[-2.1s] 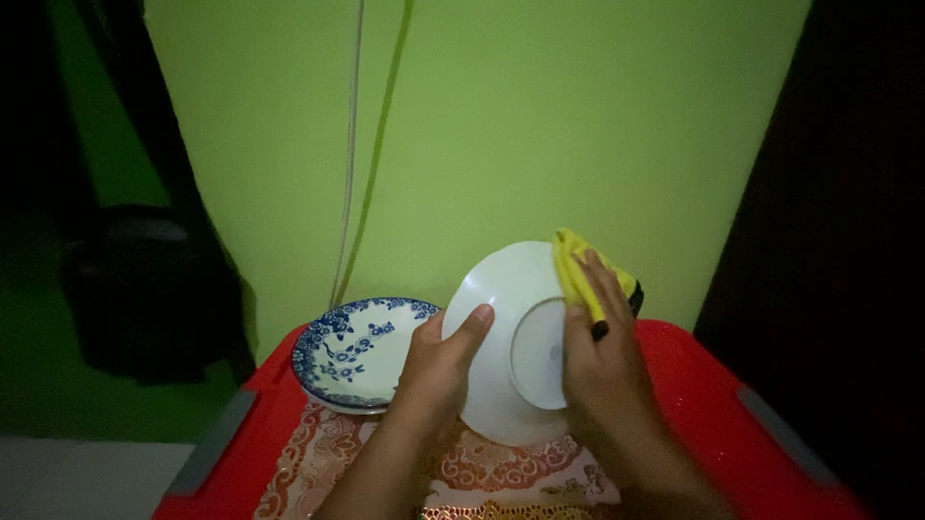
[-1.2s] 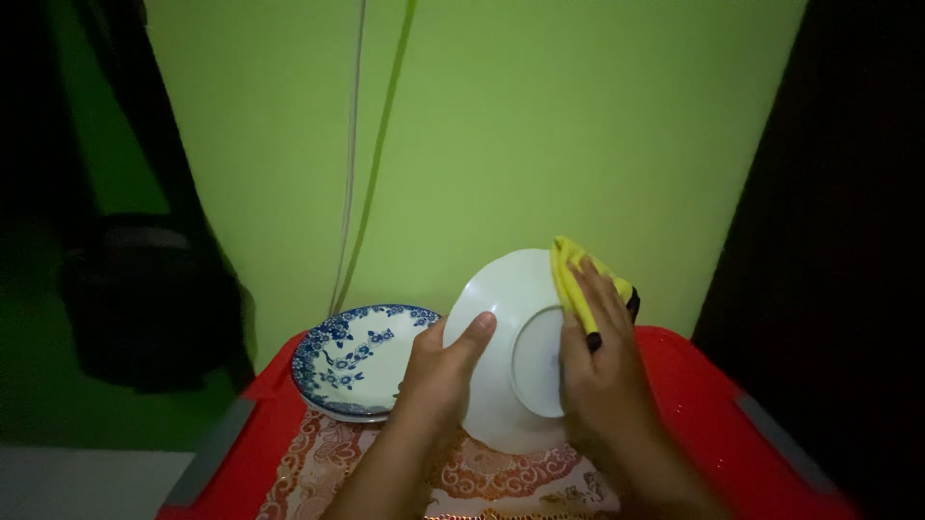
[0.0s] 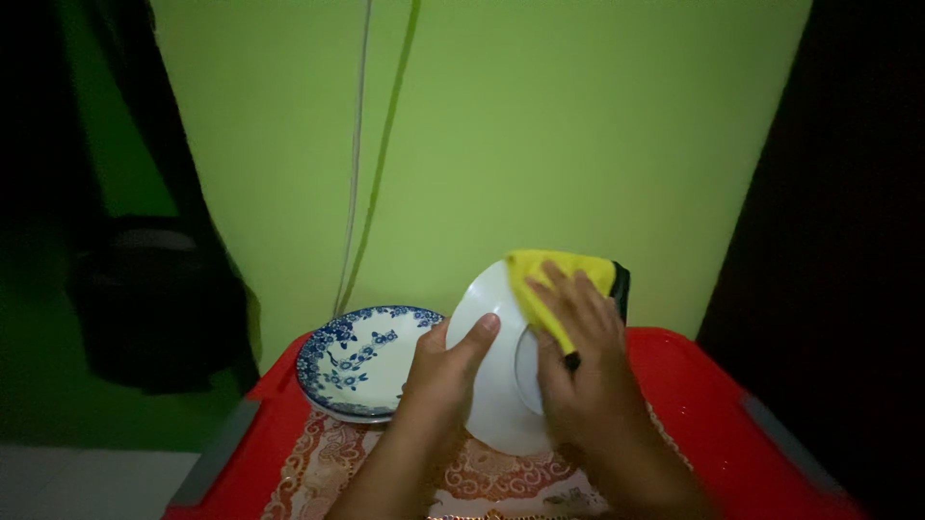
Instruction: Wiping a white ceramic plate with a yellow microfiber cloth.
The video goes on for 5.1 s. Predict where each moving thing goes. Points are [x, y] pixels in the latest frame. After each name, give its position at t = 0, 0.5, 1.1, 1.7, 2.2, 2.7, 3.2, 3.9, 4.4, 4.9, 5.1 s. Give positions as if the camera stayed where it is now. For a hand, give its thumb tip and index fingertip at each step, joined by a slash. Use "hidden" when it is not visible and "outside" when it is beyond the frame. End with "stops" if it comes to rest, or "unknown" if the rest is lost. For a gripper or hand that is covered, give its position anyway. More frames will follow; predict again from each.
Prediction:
yellow microfiber cloth: [567, 296] [543, 308] [566, 296] [587, 287] [578, 287] [547, 307] [593, 289] [594, 288] [551, 304] [605, 294] [619, 304]
right hand: [537, 338]/[528, 289] [513, 370]/[492, 307] [536, 345]/[533, 281] [563, 324]/[560, 273] [556, 322]/[552, 275] [518, 363]/[501, 309] [580, 316]/[579, 269] [578, 317]/[579, 270] [525, 359]/[506, 304] [593, 299]/[584, 300] [623, 316]/[603, 337]

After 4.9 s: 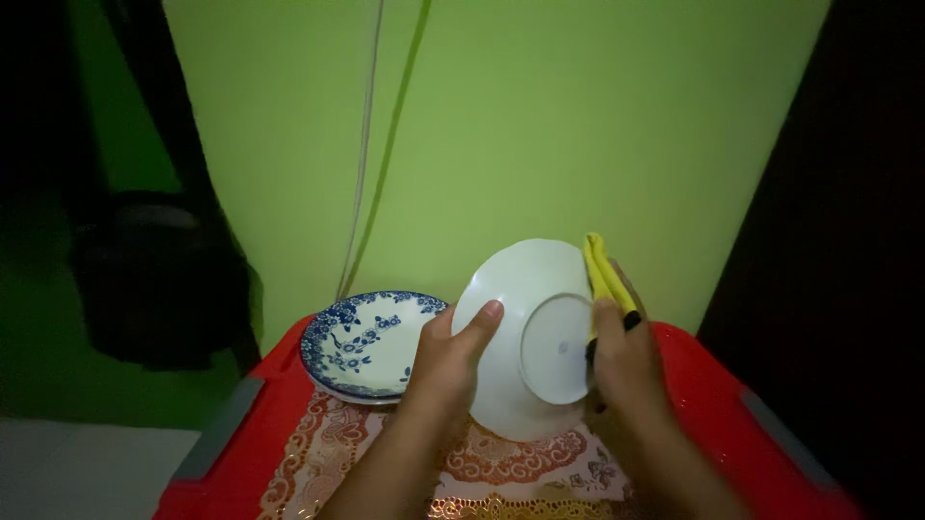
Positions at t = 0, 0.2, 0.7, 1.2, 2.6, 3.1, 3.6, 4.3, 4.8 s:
white ceramic plate: [530, 339] [531, 333] [534, 333] [526, 335] [522, 339] [510, 336] stops
yellow microfiber cloth: [608, 283] [622, 294] [629, 296] [616, 284] [582, 274] [556, 285] [545, 290] [542, 299] [581, 275]
left hand: [493, 305]/[495, 314] [486, 314]/[486, 310] [494, 345]/[486, 305] [489, 316]/[492, 311] [469, 301]/[474, 303] [461, 307]/[473, 304] [459, 311]/[469, 309] [468, 311]/[480, 307] [467, 310]/[477, 312]
right hand: [597, 288]/[587, 289] [626, 306]/[604, 327] [620, 302]/[617, 273] [610, 302]/[615, 272] [553, 316]/[551, 258] [527, 335]/[516, 277] [516, 357]/[497, 286] [515, 375]/[485, 299] [568, 320]/[563, 254]

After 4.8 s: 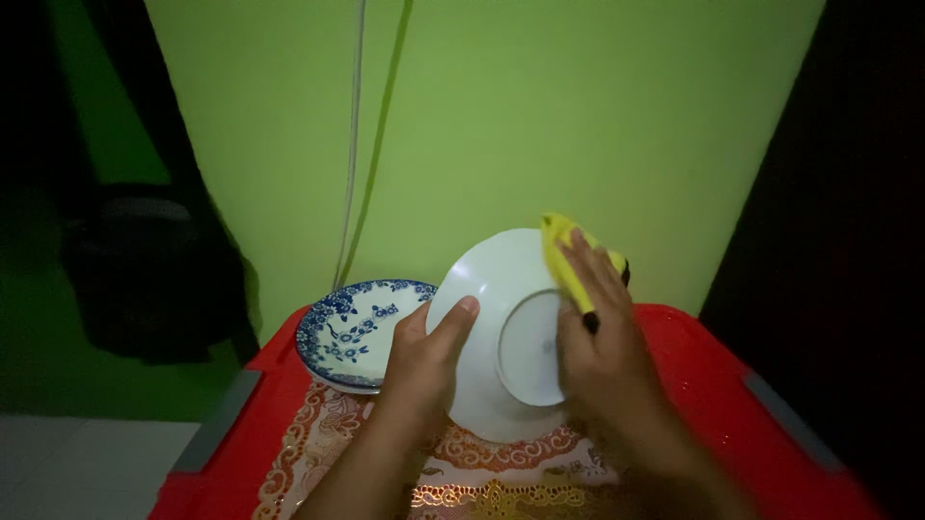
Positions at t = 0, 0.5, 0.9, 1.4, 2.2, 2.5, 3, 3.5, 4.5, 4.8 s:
yellow microfiber cloth: [580, 266] [566, 271] [542, 288] [583, 270] [577, 270] [527, 293] [552, 280] [582, 274] [548, 281] [536, 288]
left hand: [463, 304]/[474, 306] [459, 306]/[470, 306] [462, 308]/[470, 305] [461, 309]/[466, 308] [459, 307]/[455, 310] [463, 305]/[474, 302] stops
right hand: [567, 313]/[560, 245] [537, 318]/[529, 258] [510, 361]/[489, 285] [565, 305]/[559, 253] [549, 312]/[553, 253] [502, 373]/[475, 296] [525, 332]/[519, 267] [561, 305]/[561, 259] [522, 336]/[506, 273] [512, 343]/[493, 280]

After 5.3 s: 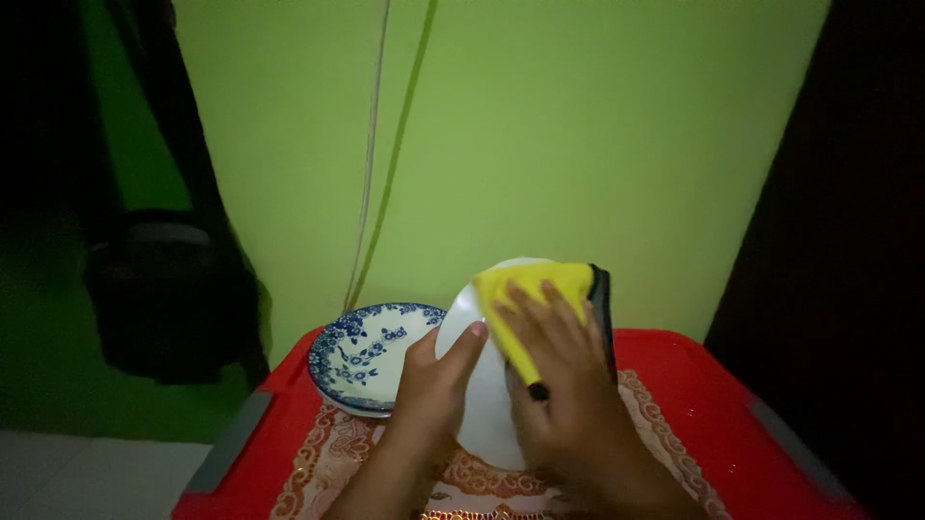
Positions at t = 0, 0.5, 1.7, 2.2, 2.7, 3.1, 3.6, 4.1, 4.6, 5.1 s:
white ceramic plate: [516, 363] [519, 363] [518, 361] [520, 363] [522, 363] [520, 364] [520, 366] [524, 359] [527, 376] [523, 382]
yellow microfiber cloth: [545, 316] [588, 296] [554, 307] [557, 313] [589, 297] [538, 323] [603, 306] [611, 317] [585, 298] [542, 319]
left hand: [475, 330]/[486, 328] [472, 329]/[471, 330] [470, 327]/[478, 335] [473, 330]/[477, 331] [474, 329]/[478, 331] [476, 332]/[488, 327] [475, 329]/[480, 334] [486, 352]/[479, 333] [491, 351]/[483, 353] [482, 344]/[483, 348]
right hand: [511, 378]/[497, 313] [584, 321]/[594, 273] [527, 357]/[511, 298] [530, 366]/[517, 301] [576, 328]/[577, 279] [512, 399]/[483, 324] [605, 323]/[586, 327] [615, 322]/[605, 345] [591, 323]/[592, 283] [525, 372]/[496, 317]

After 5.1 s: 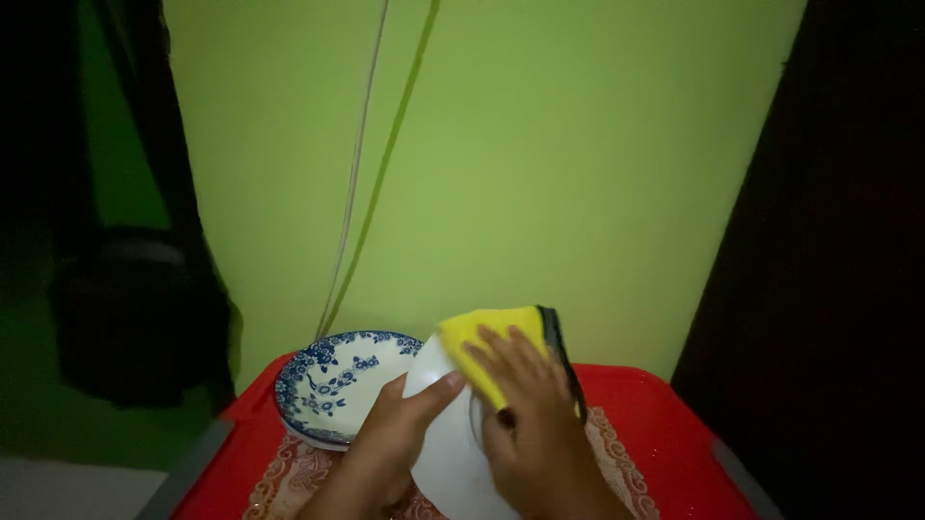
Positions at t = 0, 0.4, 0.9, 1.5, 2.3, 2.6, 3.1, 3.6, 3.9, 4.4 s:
yellow microfiber cloth: [506, 357] [531, 345] [545, 346] [543, 342] [541, 345] [526, 359] [554, 342] [537, 346] stops
left hand: [448, 380]/[450, 383] [453, 381]/[457, 386] [450, 384]/[456, 384] [450, 380]/[453, 381] [450, 379]/[440, 384] [451, 387]/[463, 389] [470, 376]/[466, 382] [454, 379]/[461, 380] stops
right hand: [488, 410]/[462, 354] [515, 389]/[508, 333] [535, 380]/[538, 335] [527, 379]/[531, 333] [523, 380]/[523, 333] [505, 409]/[498, 343] [541, 371]/[536, 330] [516, 385]/[516, 330] stops

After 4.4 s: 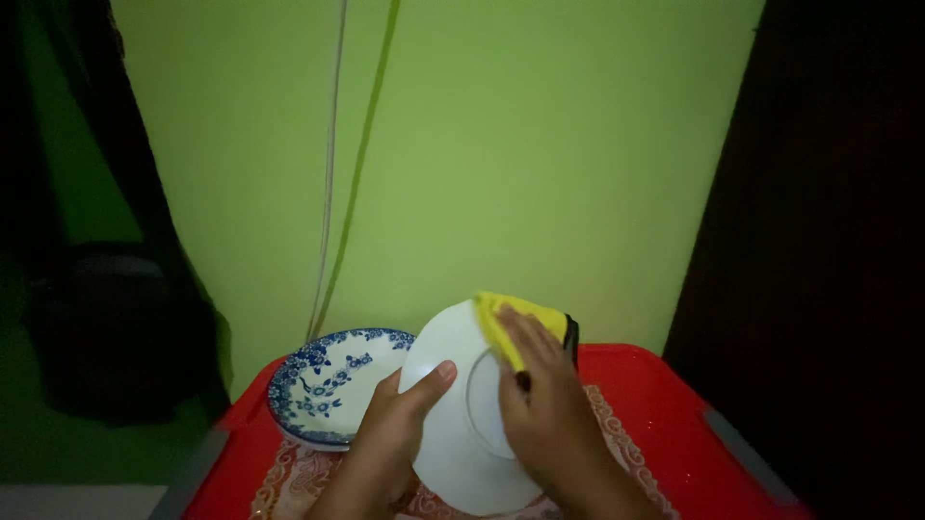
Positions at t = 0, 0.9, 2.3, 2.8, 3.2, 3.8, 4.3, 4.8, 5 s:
white ceramic plate: [484, 406] [481, 380] [480, 399] [481, 392] [484, 393] [487, 391] [486, 392] [485, 374] [487, 373]
yellow microfiber cloth: [523, 334] [541, 312] [481, 360] [530, 324] [494, 349] [524, 327] [537, 320] [572, 339] [575, 338]
left hand: [439, 370]/[450, 371] [437, 366]/[446, 361] [428, 381]/[446, 365] [439, 367]/[450, 363] [443, 370]/[455, 362] [448, 370]/[456, 368] [447, 367]/[455, 368] [450, 376]/[451, 366] [463, 383]/[447, 365]
right hand: [508, 375]/[502, 318] [539, 345]/[539, 295] [459, 439]/[418, 359] [525, 353]/[525, 311] [483, 412]/[449, 347] [506, 375]/[499, 312] [528, 346]/[522, 304] [573, 343]/[555, 364] [567, 338]/[559, 361]

